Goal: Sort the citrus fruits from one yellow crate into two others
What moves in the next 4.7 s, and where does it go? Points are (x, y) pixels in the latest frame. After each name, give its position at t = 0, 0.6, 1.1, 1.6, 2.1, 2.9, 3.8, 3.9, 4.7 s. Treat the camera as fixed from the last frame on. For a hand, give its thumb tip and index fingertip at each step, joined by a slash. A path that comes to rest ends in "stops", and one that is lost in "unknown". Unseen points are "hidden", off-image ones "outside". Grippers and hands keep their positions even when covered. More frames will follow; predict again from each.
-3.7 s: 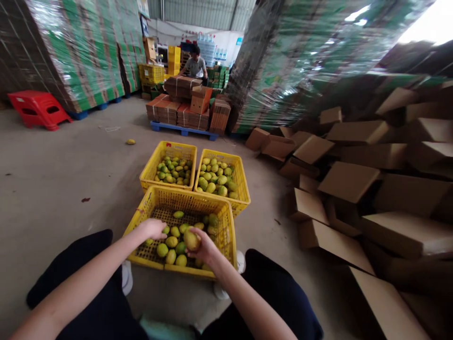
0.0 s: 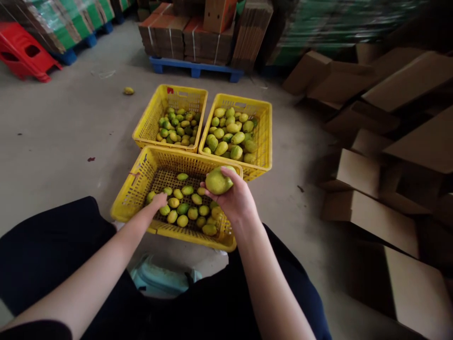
large yellow-green lemon: (219, 181) (215, 181) (212, 184) (208, 183) (204, 172) (188, 167) (179, 170) (183, 167) (204, 169)
pale yellow lemon: hidden hidden (162, 208) (163, 204) (161, 134) (97, 149) (125, 163) (117, 157) (124, 160)
right hand: (219, 167)/(218, 169) (214, 169)/(215, 171) (211, 172)/(212, 173) (209, 168)/(210, 170) (206, 160)/(207, 158) (175, 171)/(193, 153) (175, 167)/(191, 161) (185, 160)/(189, 158) (215, 151)/(204, 148)

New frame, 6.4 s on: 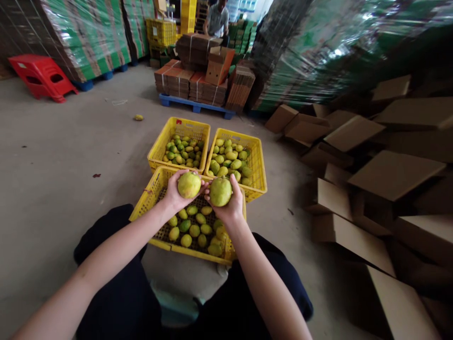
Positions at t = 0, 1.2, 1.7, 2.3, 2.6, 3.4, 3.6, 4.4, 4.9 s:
large yellow-green lemon: (221, 192) (210, 191) (213, 187) (217, 186) (215, 189) (222, 190) (220, 192) (218, 192) (197, 217)
pale yellow lemon: (189, 185) (186, 184) (187, 181) (185, 181) (187, 182) (187, 178) (188, 181) (191, 187) (179, 183)
left hand: (189, 170)/(192, 171) (185, 166)/(194, 177) (183, 167)/(188, 169) (178, 171)/(189, 173) (188, 168)/(193, 173) (183, 164)/(195, 160) (186, 168)/(198, 167) (188, 173)/(195, 169) (176, 173)/(184, 167)
right hand: (229, 172)/(218, 178) (198, 196)/(208, 175) (202, 189)/(213, 174) (221, 177)/(215, 180) (217, 177)/(213, 181) (227, 175)/(221, 179) (226, 177)/(222, 180) (226, 179)/(218, 178) (197, 204)/(195, 206)

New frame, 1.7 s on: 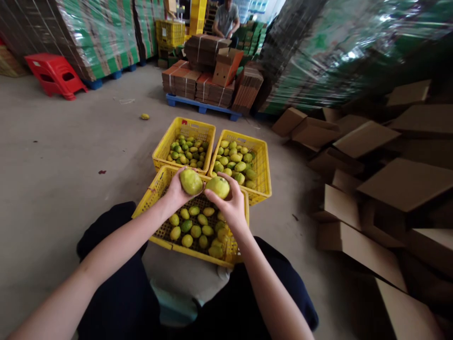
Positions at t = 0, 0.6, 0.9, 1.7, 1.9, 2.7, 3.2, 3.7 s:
large yellow-green lemon: (217, 188) (221, 187) (219, 190) (226, 192) (224, 194) (221, 193) (199, 218) (193, 196)
pale yellow lemon: (191, 181) (189, 182) (191, 182) (191, 178) (192, 182) (194, 187) (183, 182) (172, 184)
left hand: (187, 167)/(192, 170) (182, 171)/(193, 173) (192, 169)/(197, 174) (188, 164)/(199, 161) (190, 168)/(202, 167) (192, 174)/(200, 170) (181, 173)/(188, 167) (168, 175)/(178, 169)
right hand: (206, 190)/(217, 175) (226, 179)/(219, 182) (221, 179)/(217, 182) (231, 177)/(225, 181) (230, 179)/(226, 182) (231, 181)/(222, 180) (200, 204)/(198, 206) (197, 184)/(192, 187)

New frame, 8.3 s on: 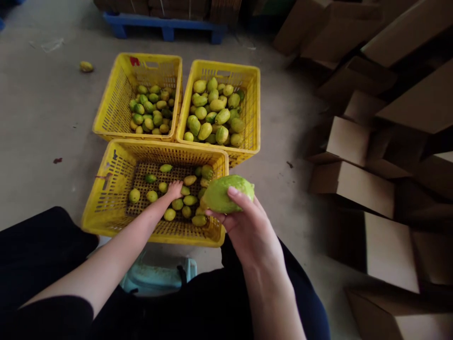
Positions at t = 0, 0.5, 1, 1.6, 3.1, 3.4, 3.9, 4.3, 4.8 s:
large bumpy green lemon: (228, 194) (203, 192) (158, 189) (132, 197) (140, 197) (130, 198) (149, 201) (150, 200) (145, 207)
light green lemon: hidden (172, 172) (115, 198) (98, 192) (105, 191) (103, 182) (107, 179) (110, 180) (114, 185)
left hand: (188, 193)/(185, 189) (174, 182)/(172, 168) (124, 215)/(117, 184) (112, 207)/(98, 172) (93, 169)/(111, 171) (97, 154)/(113, 167) (97, 155)/(110, 160) (103, 157)/(113, 161) (111, 162)/(117, 164)
right hand: (227, 186)/(223, 183) (196, 190)/(206, 179) (138, 200)/(160, 172) (122, 203)/(128, 171) (128, 193)/(151, 178) (127, 200)/(139, 177) (163, 174)/(140, 178) (157, 176)/(145, 174) (147, 185)/(140, 183)

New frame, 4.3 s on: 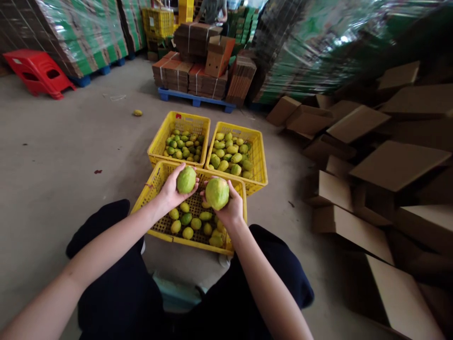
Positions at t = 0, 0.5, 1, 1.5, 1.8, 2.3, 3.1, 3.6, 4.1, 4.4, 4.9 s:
large bumpy green lemon: (217, 193) (217, 195) (214, 194) (214, 198) (217, 193) (218, 184) (225, 182) (221, 180) (222, 176) (214, 178) (216, 186)
light green lemon: (186, 179) (188, 183) (184, 180) (182, 181) (181, 181) (189, 173) (193, 164) (196, 166) (198, 165) (195, 166) (194, 176)
left hand: (186, 165)/(193, 168) (189, 169)/(197, 170) (187, 166)/(190, 167) (185, 169)/(191, 170) (181, 169)/(188, 168) (181, 167)/(201, 174) (198, 175)/(185, 149) (198, 179)/(191, 157) (194, 171)/(190, 161) (188, 166)/(190, 158) (193, 166)/(195, 169)
right hand: (228, 177)/(214, 178) (224, 180)/(213, 181) (214, 186)/(214, 180) (218, 188)/(211, 183) (224, 184)/(218, 177) (228, 174)/(213, 180) (212, 192)/(234, 169) (208, 192)/(230, 169) (213, 191)/(232, 178) (208, 194)/(219, 172) (216, 182)/(218, 178)

